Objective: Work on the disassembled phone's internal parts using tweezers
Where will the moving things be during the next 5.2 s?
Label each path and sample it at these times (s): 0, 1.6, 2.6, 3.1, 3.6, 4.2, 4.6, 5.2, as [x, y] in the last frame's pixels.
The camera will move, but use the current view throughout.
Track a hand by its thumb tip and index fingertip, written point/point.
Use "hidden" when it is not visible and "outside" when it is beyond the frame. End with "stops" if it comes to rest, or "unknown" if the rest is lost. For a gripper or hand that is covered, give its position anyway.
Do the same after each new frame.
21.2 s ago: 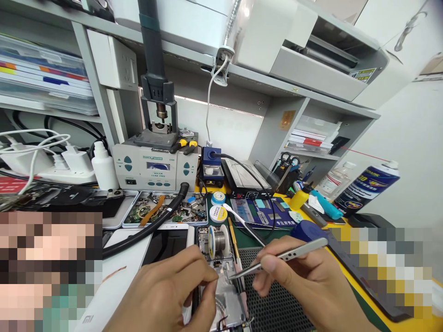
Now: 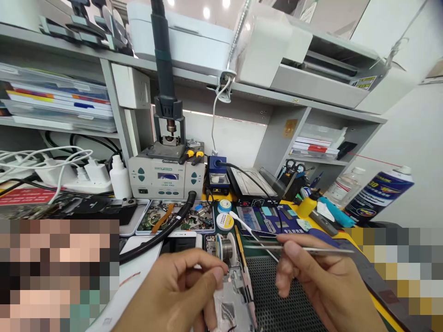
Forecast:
metal tweezers: [299, 249] [267, 309] hidden hidden [261, 325] [259, 316] [260, 312] [260, 317]
left hand: [237, 266]/[228, 284] [244, 319]/outside outside outside outside [249, 326]/outside [249, 315]/outside [243, 325]/outside
right hand: [285, 243]/[277, 239] [264, 319]/[255, 320] unknown

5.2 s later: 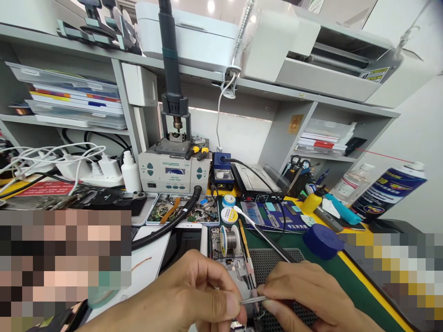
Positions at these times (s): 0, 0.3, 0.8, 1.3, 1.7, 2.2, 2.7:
metal tweezers: [262, 298] [265, 296] [265, 292] [268, 262] [266, 261] [270, 257] [268, 256]
left hand: [246, 302]/[242, 320] [254, 294]/[249, 319] [251, 293]/[245, 303] [212, 280]/[216, 293] [216, 295]/[223, 298] [236, 263]/[222, 278] [234, 251]/[216, 262]
right hand: [270, 296]/[261, 302] [269, 297]/[264, 307] [261, 290]/[265, 307] [262, 272]/[271, 282] [260, 274]/[270, 282] [264, 270]/[269, 275] [262, 265]/[269, 275]

